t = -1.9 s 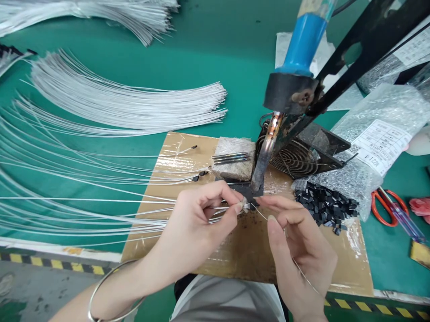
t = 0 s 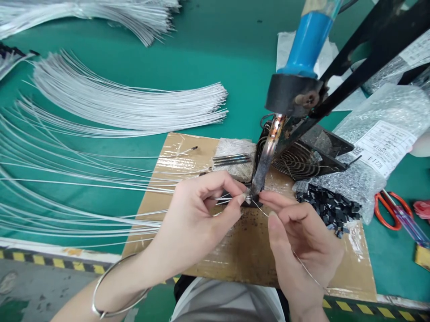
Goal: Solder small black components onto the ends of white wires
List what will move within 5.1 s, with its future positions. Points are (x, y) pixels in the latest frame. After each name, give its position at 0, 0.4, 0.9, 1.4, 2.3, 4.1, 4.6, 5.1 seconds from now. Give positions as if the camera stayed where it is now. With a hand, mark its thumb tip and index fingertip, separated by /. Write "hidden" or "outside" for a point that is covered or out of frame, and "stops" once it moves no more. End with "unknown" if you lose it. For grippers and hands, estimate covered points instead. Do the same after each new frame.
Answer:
thin silver solder wire: (292, 251) (292, 250) (291, 251) (290, 251) (289, 251) (282, 257) stops
white wire pair: (121, 187) (120, 187) (119, 187) (118, 186) (115, 186) (114, 188) stops
right hand: (272, 213)/(275, 230) (269, 214)/(273, 231) (267, 213)/(272, 229) (268, 213)/(272, 229) (265, 216)/(269, 228) (259, 220)/(263, 225) stops

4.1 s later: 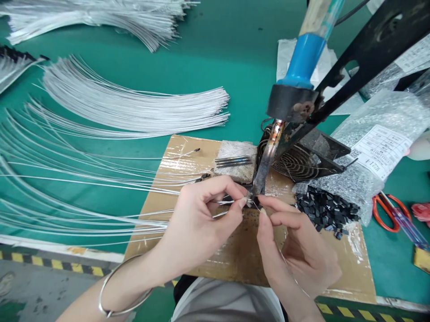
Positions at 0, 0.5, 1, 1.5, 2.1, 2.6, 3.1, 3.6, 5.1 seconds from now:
thin silver solder wire: (282, 255) (282, 255) (281, 254) (282, 255) (281, 256) (340, 253) (346, 255) (343, 258) (325, 258)
white wire pair: (124, 187) (123, 187) (121, 187) (121, 188) (119, 190) (33, 190) (88, 182) hidden hidden
small black component: (256, 202) (256, 203) (256, 202) (256, 203) (254, 204) (192, 155) (204, 171) (202, 173) hidden
white wire pair: hidden hidden hidden hidden hidden hidden hidden (97, 223) (102, 209)
left hand: (242, 200)/(246, 207) (243, 200)/(246, 208) (243, 200)/(246, 208) (243, 200)/(246, 209) (241, 201)/(245, 211) (167, 165)/(176, 167) (184, 166)/(184, 158) (201, 233)/(206, 230) (222, 231)/(222, 246)
right hand: (260, 220)/(264, 224) (259, 220)/(263, 224) (259, 219)/(262, 223) (260, 218)/(261, 221) (258, 221)/(259, 226) (316, 210)/(323, 223) (320, 212)/(330, 224) (317, 212)/(327, 222) (298, 206)/(296, 206)

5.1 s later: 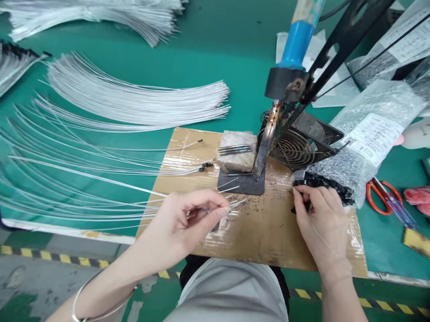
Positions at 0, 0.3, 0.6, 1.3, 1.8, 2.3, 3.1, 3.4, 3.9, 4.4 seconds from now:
thin silver solder wire: (320, 236) (329, 229) (321, 232) (293, 236) (286, 238) (286, 232) (285, 224) (286, 223) stops
white wire pair: (121, 183) (125, 185) (128, 186) (135, 189) (141, 186) (141, 184) (147, 175) (149, 172) (151, 166) (150, 165)
small black component: hidden (300, 195) (294, 200) (261, 206) (250, 207) (254, 202) (258, 186) (257, 184) stops
left hand: (226, 209)/(226, 222) (229, 208)/(230, 216) (231, 204)/(232, 213) (235, 203)/(237, 210) (245, 203)/(244, 214) (245, 198)/(246, 207) (249, 186)/(247, 194) (249, 183)/(248, 189) (248, 179)/(248, 185) (248, 178)/(248, 184)
right hand: (296, 191)/(294, 192) (304, 192)/(304, 190) (295, 201)/(298, 196) (265, 206)/(260, 198) (256, 206)/(249, 197) unknown

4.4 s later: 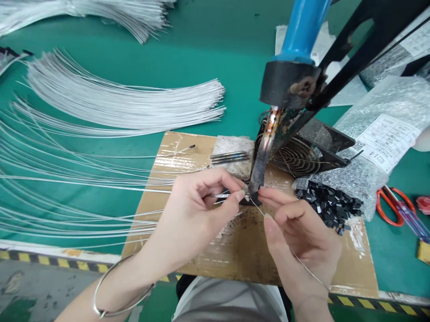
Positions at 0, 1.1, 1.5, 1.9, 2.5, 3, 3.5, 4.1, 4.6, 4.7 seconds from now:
thin silver solder wire: (292, 251) (293, 253) (294, 256) (293, 256) (292, 255) (291, 256) (289, 257) (283, 258) stops
white wire pair: (121, 187) (112, 185) (110, 185) (109, 186) (106, 186) stops
right hand: (267, 215)/(272, 231) (264, 215)/(271, 231) (263, 216)/(270, 230) (262, 216)/(269, 228) (262, 216)/(269, 229) (263, 214)/(267, 228) (263, 217)/(267, 231) (259, 218)/(262, 226) stops

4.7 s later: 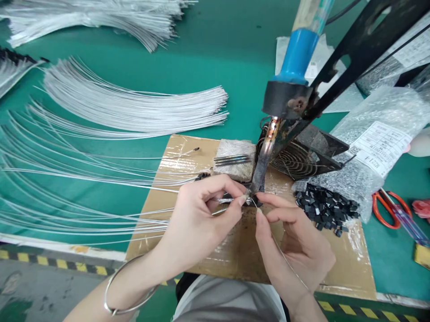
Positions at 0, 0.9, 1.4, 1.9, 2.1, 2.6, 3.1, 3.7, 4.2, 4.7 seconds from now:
thin silver solder wire: (281, 252) (282, 253) (281, 254) (329, 255) (334, 256) (335, 257) (353, 263) (356, 274) (331, 278) (335, 286)
white wire pair: (122, 183) (120, 185) (119, 185) (96, 182) (88, 181) (93, 183) hidden hidden hidden hidden
small black component: (254, 199) (254, 200) (253, 201) (215, 174) (202, 165) (208, 167) (208, 168) hidden hidden hidden
white wire pair: hidden hidden hidden hidden hidden hidden (101, 222) (133, 223) (111, 210) (113, 211)
right hand: (259, 218)/(262, 223) (257, 218)/(260, 222) (258, 219)/(261, 224) (303, 214)/(310, 223) (306, 215)/(313, 224) (305, 215)/(316, 224) (331, 214)/(332, 221) (324, 227)/(312, 225) (300, 225)/(300, 222) (304, 228)/(301, 223)

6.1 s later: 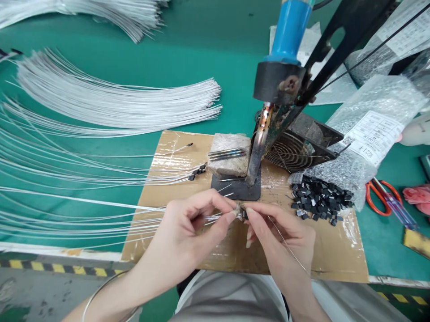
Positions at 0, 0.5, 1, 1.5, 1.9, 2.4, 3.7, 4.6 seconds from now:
thin silver solder wire: (287, 245) (287, 246) (288, 241) (285, 238) (285, 236) (286, 237) (286, 241) (285, 241)
white wire pair: (118, 205) (117, 204) (119, 199) (123, 191) (121, 187) (122, 187) (113, 187) (109, 187)
small black component: (244, 215) (243, 215) (249, 204) (250, 194) stops
left hand: (232, 213)/(234, 223) (235, 211)/(238, 221) (239, 202)/(239, 210) (240, 192)/(240, 199) (240, 186)/(242, 193) (240, 187)/(242, 194) (239, 188)/(241, 196) (240, 189)/(242, 198)
right hand: (250, 211)/(242, 207) (249, 211)/(242, 206) (277, 212)/(266, 192) (265, 206)/(266, 221) (264, 203)/(267, 219) (264, 203)/(267, 218) (262, 204)/(266, 218) (261, 206)/(263, 218)

